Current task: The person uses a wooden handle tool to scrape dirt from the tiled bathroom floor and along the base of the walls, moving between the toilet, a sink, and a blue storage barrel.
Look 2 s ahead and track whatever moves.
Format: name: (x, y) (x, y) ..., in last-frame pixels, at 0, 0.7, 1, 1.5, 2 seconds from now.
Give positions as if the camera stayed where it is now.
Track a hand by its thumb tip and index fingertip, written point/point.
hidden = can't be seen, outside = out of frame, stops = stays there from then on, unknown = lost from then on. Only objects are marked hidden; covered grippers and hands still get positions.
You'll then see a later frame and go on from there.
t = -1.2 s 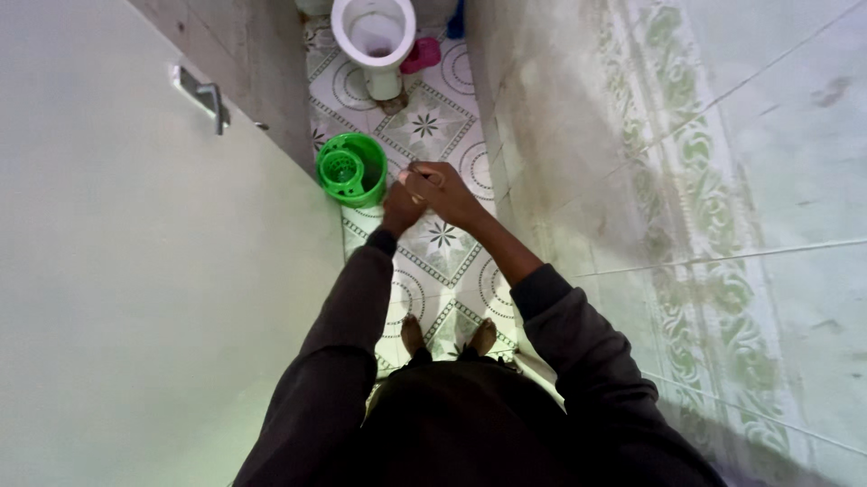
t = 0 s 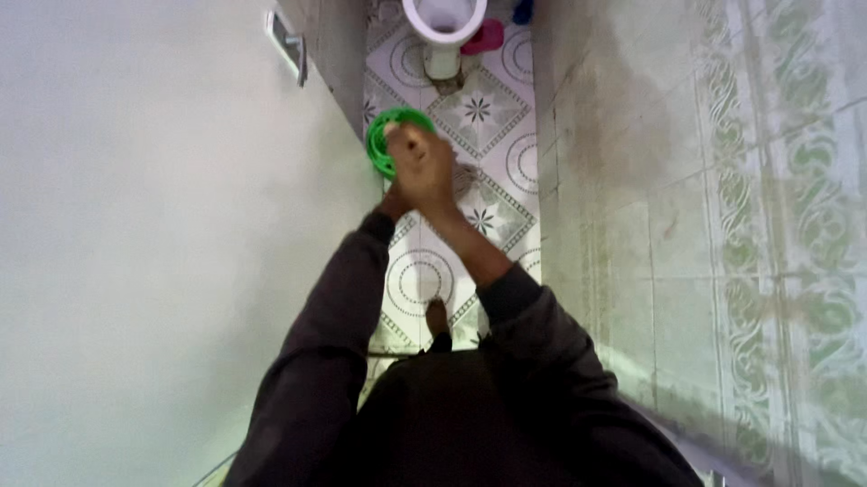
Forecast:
mop with wooden handle: (417, 157) (392, 147) (393, 187) (406, 271) (414, 319)
left hand: (432, 178)/(432, 162) (413, 155)/(394, 136) (415, 183)/(406, 168) (426, 249)/(416, 229) (433, 296)/(427, 299)
right hand: (386, 135)/(399, 159) (349, 124)/(372, 135) (361, 177)/(381, 188) (375, 259)/(393, 268) (386, 315)/(408, 335)

